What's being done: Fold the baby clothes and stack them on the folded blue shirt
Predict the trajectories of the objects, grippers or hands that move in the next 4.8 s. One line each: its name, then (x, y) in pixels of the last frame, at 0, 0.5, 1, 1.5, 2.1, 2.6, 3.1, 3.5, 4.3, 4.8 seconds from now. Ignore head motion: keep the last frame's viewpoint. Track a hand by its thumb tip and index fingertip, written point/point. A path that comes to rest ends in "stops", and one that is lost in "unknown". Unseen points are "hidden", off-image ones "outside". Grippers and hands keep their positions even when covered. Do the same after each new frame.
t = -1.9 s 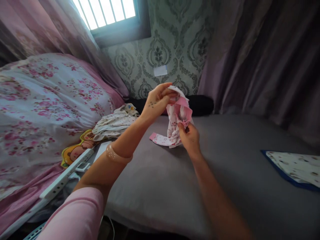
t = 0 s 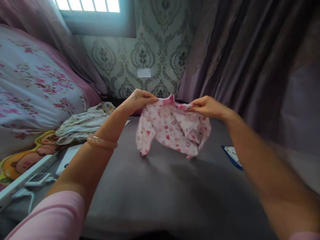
white and pink heart-print baby shirt: (173, 127) (168, 117) (169, 116) (172, 129) (165, 173) (164, 160) (163, 156) (162, 157) (163, 151) (163, 152)
left hand: (155, 93)/(154, 96) (154, 86)/(153, 89) (150, 88)/(147, 90) (135, 86)/(132, 85) (155, 137)/(152, 139) (155, 130)/(152, 131) (158, 130)/(157, 129) (161, 135)/(159, 130) (182, 136)/(183, 136) (185, 137)/(184, 134)
right hand: (193, 96)/(193, 97) (193, 95)/(193, 98) (202, 91)/(201, 91) (215, 97)/(213, 102) (181, 138)/(182, 141) (179, 131)/(181, 132) (173, 131)/(173, 129) (168, 134)/(169, 130) (199, 155)/(203, 155) (212, 136)/(212, 136)

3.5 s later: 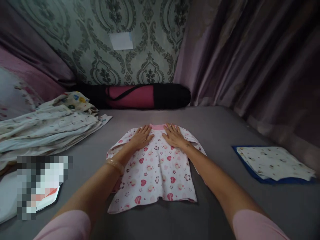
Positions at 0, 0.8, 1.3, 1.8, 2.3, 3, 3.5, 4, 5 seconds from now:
white and pink heart-print baby shirt: (156, 165) (156, 159) (156, 159) (155, 160) (155, 160) (159, 159) (148, 171) (145, 169) (159, 160)
left hand: (153, 136)/(151, 128) (181, 136)/(183, 134) (186, 137)/(184, 131) (191, 142)/(185, 131) (189, 144)/(184, 132) (115, 152)/(116, 149) unknown
right hand: (163, 134)/(164, 126) (206, 163)/(210, 163) (223, 137)/(223, 135) (225, 134)/(226, 134) (186, 134)/(184, 130) (184, 134)/(185, 127) (128, 169)/(121, 167) (82, 204)/(79, 205) (134, 132)/(132, 132)

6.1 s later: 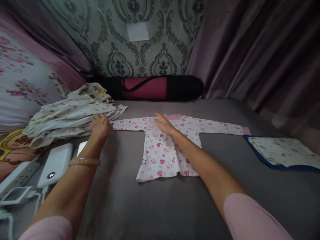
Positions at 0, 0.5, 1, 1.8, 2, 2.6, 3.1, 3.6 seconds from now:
left hand: (112, 123)/(103, 118) (140, 161)/(133, 168) (144, 169)/(139, 174) (140, 173)/(141, 166) (138, 157)/(137, 159) (144, 146)/(143, 142) (162, 141)/(159, 135) (161, 153)/(160, 141)
right hand: (155, 120)/(154, 115) (203, 158)/(205, 163) (202, 165)/(205, 168) (209, 171)/(203, 166) (206, 154)/(205, 158) (201, 144)/(203, 142) (182, 138)/(182, 131) unknown

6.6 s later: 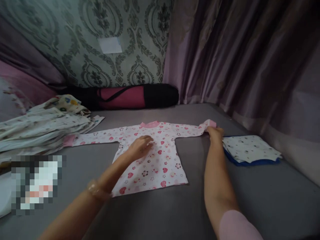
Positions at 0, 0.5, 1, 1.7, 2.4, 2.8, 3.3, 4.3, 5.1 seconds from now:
left hand: (153, 144)/(155, 142) (174, 132)/(172, 126) (178, 136)/(174, 124) (176, 129)/(171, 123) (139, 126)/(139, 125) (135, 128)/(133, 122) (143, 130)/(143, 124) (123, 129)/(122, 123) (83, 141)/(79, 140)
right hand: (207, 129)/(210, 127) (215, 121)/(215, 119) (216, 115)/(215, 110) (208, 108)/(211, 108) (180, 108)/(175, 108) (169, 123)/(169, 119) (162, 130)/(165, 123) (158, 125)/(164, 120) (135, 131)/(138, 124)

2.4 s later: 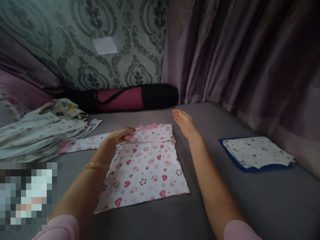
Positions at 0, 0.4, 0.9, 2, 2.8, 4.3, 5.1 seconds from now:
white and pink heart-print baby shirt: (146, 163) (146, 163) (148, 163) (140, 164) (135, 163) stops
left hand: (136, 129)/(137, 128) (132, 131)/(131, 125) (141, 133)/(141, 127) (120, 133)/(119, 127) (79, 147)/(75, 146) unknown
right hand: (179, 110)/(174, 109) (169, 125)/(169, 121) (161, 133)/(164, 126) (157, 128)/(163, 122) (132, 135)/(136, 127) (123, 130)/(122, 128) (158, 125)/(156, 124)

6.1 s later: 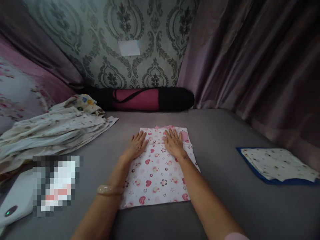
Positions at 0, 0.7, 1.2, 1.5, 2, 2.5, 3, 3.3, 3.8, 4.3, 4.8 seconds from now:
left hand: (148, 139)/(146, 132) (150, 136)/(148, 136) (160, 137)/(158, 130) (161, 137)/(159, 129) (159, 136)/(159, 129) (153, 135)/(151, 129) (147, 134)/(143, 129) (148, 154)/(143, 142) (136, 181)/(137, 166) (154, 186)/(154, 169) (122, 217)/(130, 194)
right hand: (165, 137)/(166, 130) (166, 134)/(166, 131) (166, 134)/(167, 128) (166, 133)/(166, 128) (164, 135)/(162, 128) (172, 132)/(172, 126) (179, 135)/(181, 127) (182, 158)/(181, 146) (199, 188)/(194, 177) (181, 173)/(180, 159) (210, 208)/(199, 189)

